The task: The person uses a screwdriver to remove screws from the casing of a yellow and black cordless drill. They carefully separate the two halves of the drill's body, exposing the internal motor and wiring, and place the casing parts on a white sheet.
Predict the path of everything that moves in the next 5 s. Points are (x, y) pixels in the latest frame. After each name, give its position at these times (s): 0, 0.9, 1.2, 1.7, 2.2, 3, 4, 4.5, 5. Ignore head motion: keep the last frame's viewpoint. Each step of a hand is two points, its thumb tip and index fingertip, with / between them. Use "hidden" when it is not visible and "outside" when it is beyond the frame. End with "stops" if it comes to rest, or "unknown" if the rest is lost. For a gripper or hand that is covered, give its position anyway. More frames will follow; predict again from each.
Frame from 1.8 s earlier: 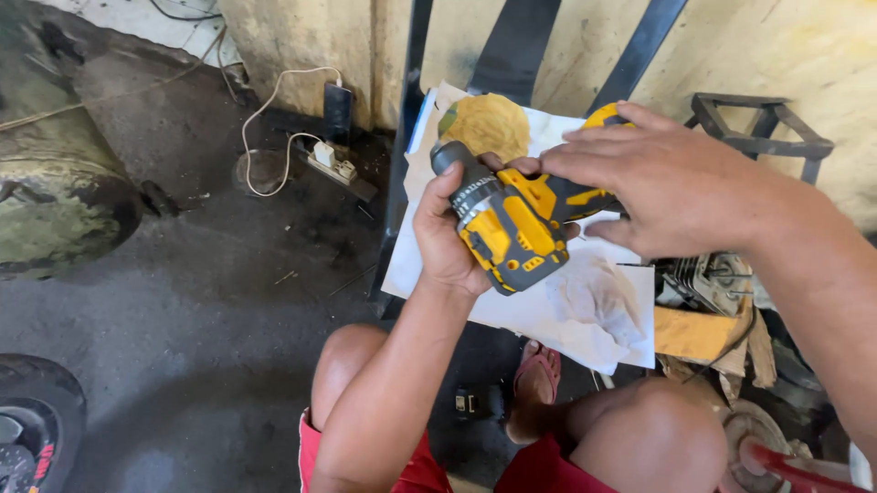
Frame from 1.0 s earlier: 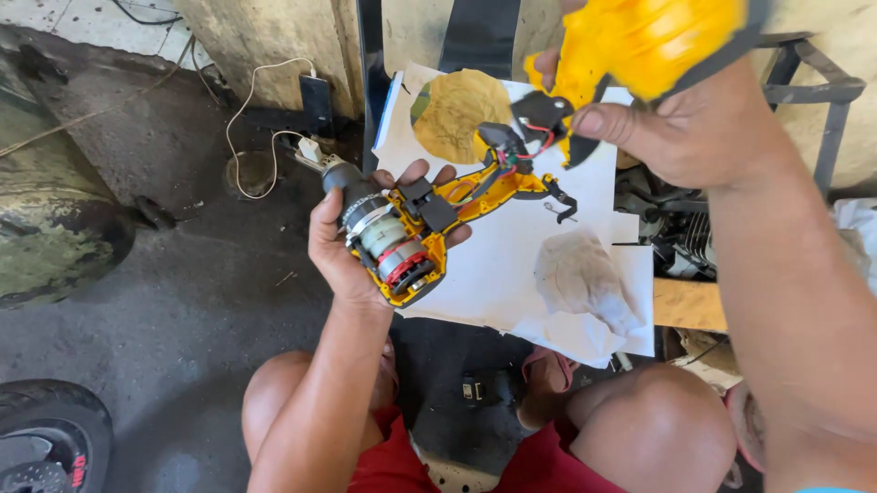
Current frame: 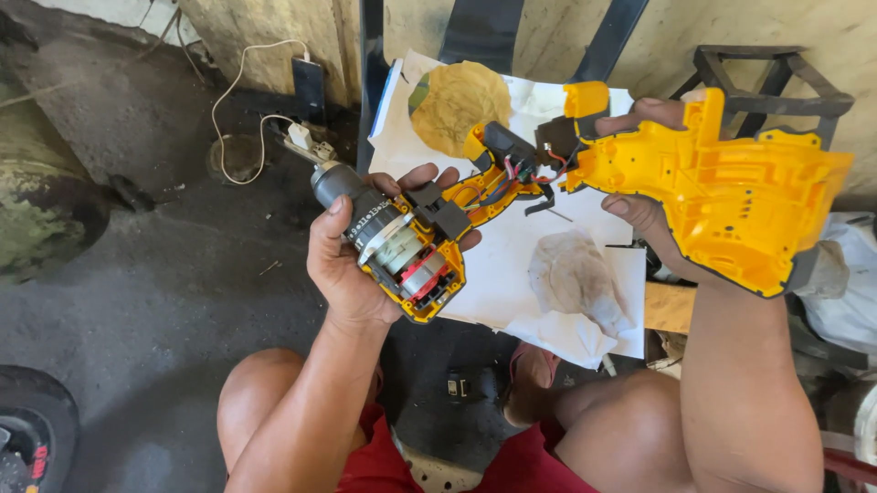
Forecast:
yellow and black cordless drill body with motor: (425, 236) (470, 224) (458, 224) (467, 211) (462, 214) (437, 209) (436, 206) (461, 218) (461, 218)
yellow and black drill casing half: (699, 178) (585, 207) (595, 205) (641, 202) (636, 207) (617, 189) (700, 158) (537, 81) (504, 129)
left hand: (348, 207)/(393, 192) (431, 190)/(448, 190) (424, 188)/(411, 197) (433, 173)/(406, 170) (435, 178)/(399, 164) (544, 159)/(532, 155) (524, 150)/(517, 153) (495, 161)/(495, 149) (401, 176)/(371, 181)
right hand: (612, 199)/(642, 115) (560, 207)/(568, 156) (580, 217)/(590, 166) (581, 209)/(617, 145) (568, 219)/(595, 166) (561, 168)/(581, 120) (620, 127)/(612, 159) (580, 116)/(575, 83) (545, 159)/(540, 129)

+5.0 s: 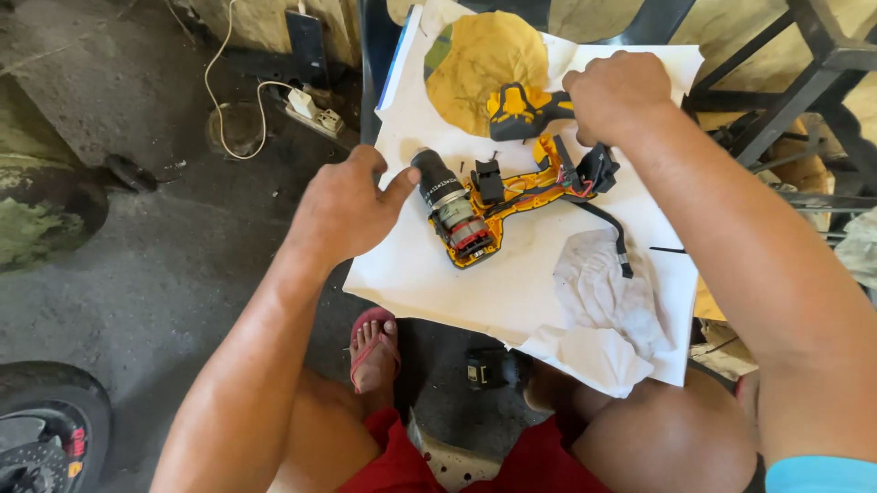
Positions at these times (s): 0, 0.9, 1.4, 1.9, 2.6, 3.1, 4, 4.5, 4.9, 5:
yellow and black cordless drill body with motor: (480, 205) (481, 214) (483, 206) (502, 209) (496, 183) (503, 203) (488, 219) (496, 245) (528, 262) (536, 269)
yellow and black drill casing half: (541, 110) (575, 128) stops
left hand: (413, 172)/(379, 174) (471, 181)/(415, 185) (478, 200)/(434, 176) (417, 163)/(491, 143) (404, 158)/(468, 160) (406, 140)/(474, 153) (385, 181)/(416, 154) (435, 194)/(459, 199) (480, 210)/(493, 204) (519, 224)/(506, 206)
right hand: (586, 135)/(581, 96) (568, 240)/(563, 184) (533, 226)/(515, 156) (610, 205)/(572, 135) (543, 270)/(585, 152) (598, 252)/(583, 177) (649, 185)/(620, 197) (604, 219)/(589, 167) (603, 275)/(607, 184) (587, 282)/(601, 205)

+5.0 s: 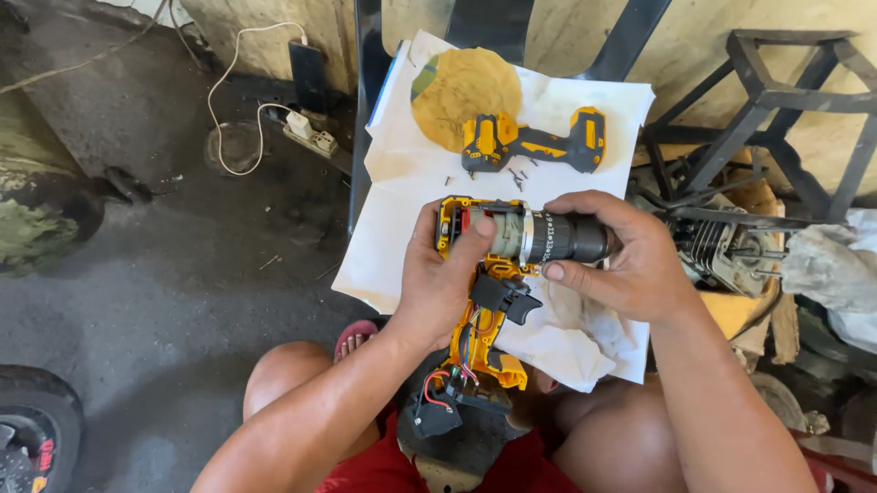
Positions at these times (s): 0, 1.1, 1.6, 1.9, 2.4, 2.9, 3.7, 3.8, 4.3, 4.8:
yellow and black cordless drill body with motor: (504, 266) (503, 268) (513, 271) (512, 273) (521, 276) (516, 277) (513, 280) stops
left hand: (487, 220)/(477, 208) (489, 226)/(479, 214) (492, 234)/(484, 216) (490, 238)/(484, 216) (500, 249)/(494, 220) (492, 234)/(497, 221) (495, 240)/(486, 221) (492, 239)/(485, 221) (491, 236)/(484, 221) (509, 255)/(490, 224)
right hand: (547, 274)/(559, 207) (537, 290)/(544, 219) (532, 280)/(542, 216) (530, 285)/(539, 222) (542, 291)/(538, 219) (536, 285)/(525, 211) (537, 292)/(522, 216) (536, 293)/(520, 216) (537, 290)/(520, 216) (545, 255)/(530, 221)

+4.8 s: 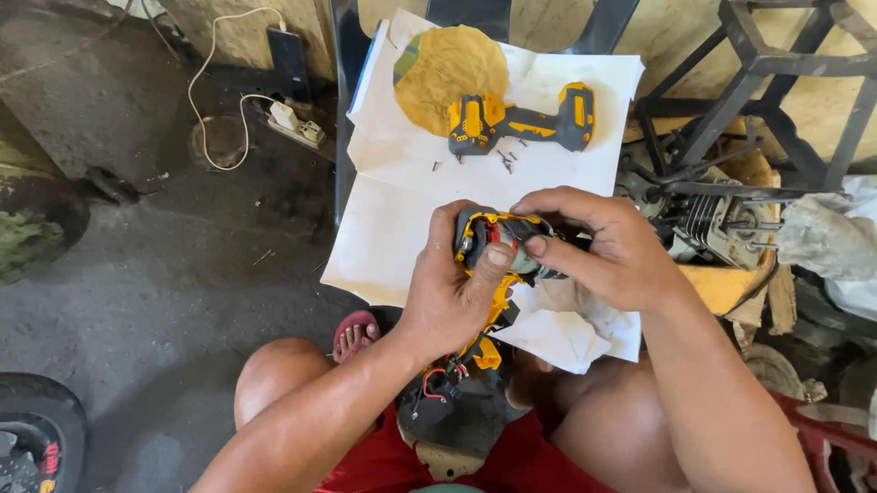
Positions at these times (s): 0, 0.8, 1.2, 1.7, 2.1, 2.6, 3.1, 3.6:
left hand: (497, 244)/(477, 213) (495, 239)/(478, 219) (513, 312)/(489, 234) (491, 251)/(485, 226) (487, 247)/(483, 226) (486, 242)/(482, 226) (490, 243)/(490, 231) (486, 245)/(488, 232)
right hand: (534, 242)/(518, 208) (531, 232)/(514, 217) (544, 277)/(536, 219) (537, 242)/(533, 235) (534, 239)/(525, 230) (533, 240)/(517, 222) (535, 329)/(515, 210) (532, 315)/(519, 233)

